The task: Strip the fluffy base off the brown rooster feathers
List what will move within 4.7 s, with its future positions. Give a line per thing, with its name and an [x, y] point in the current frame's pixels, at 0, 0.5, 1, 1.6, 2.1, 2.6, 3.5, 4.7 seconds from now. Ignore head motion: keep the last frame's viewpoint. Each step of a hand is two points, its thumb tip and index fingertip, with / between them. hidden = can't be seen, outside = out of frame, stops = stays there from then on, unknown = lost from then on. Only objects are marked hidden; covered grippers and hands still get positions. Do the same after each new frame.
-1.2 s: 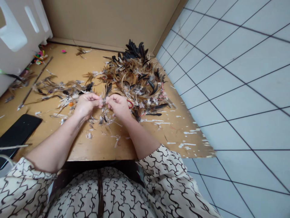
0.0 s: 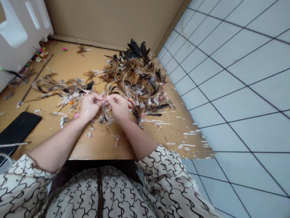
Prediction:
left hand: [107, 101]/[103, 101] [108, 100]/[104, 100] [108, 100]/[104, 100] [112, 105]/[105, 104] [108, 103]/[107, 98] [110, 104]/[105, 104] [108, 105]/[107, 107] [106, 107]/[107, 104]
right hand: [105, 94]/[106, 100] [105, 92]/[108, 100] [102, 102]/[106, 100] [101, 105]/[104, 107] [104, 105]/[107, 104] [104, 105]/[106, 105] [107, 106]/[110, 104] [109, 106]/[105, 105]

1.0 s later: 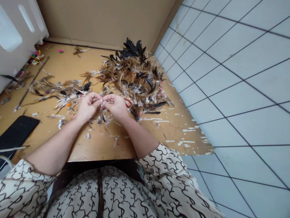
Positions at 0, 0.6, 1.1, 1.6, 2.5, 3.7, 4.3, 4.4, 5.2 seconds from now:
left hand: [105, 101]/[101, 100] [109, 105]/[102, 105] [106, 103]/[104, 98] [107, 104]/[102, 104] [105, 105]/[105, 107] [103, 108]/[104, 104] [107, 102]/[104, 102] [108, 103]/[103, 102] [108, 100]/[103, 101]
right hand: [100, 102]/[103, 100] [98, 106]/[102, 107] [102, 106]/[104, 104] [102, 106]/[104, 105] [105, 106]/[108, 104] [107, 106]/[103, 105] [107, 103]/[103, 106] [106, 102]/[104, 105] [107, 99]/[106, 103]

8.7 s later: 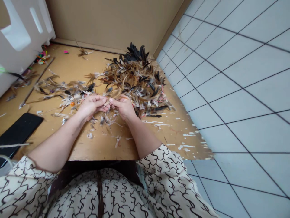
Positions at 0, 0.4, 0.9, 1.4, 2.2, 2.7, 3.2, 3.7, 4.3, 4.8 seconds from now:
small bunch of brown rooster feathers: [111, 99] [109, 99] [105, 98] [104, 97] [106, 96] [104, 97] [102, 96] [90, 84] [86, 79] [108, 97]
left hand: [111, 100]/[108, 101] [111, 104]/[108, 103] [104, 98]/[101, 99] [101, 100]/[100, 101] [100, 102]/[101, 104] [98, 98]/[97, 100] [99, 96]/[98, 98] [90, 89]/[88, 91] [87, 85]/[86, 88] [108, 102]/[105, 103]
right hand: [107, 98]/[112, 101] [105, 97]/[110, 100] [106, 104]/[104, 101] [109, 103]/[107, 105] [113, 102]/[109, 101] [110, 101]/[110, 96] [101, 99]/[106, 103] [110, 97]/[114, 100] [111, 103]/[110, 102] [102, 104]/[107, 103]

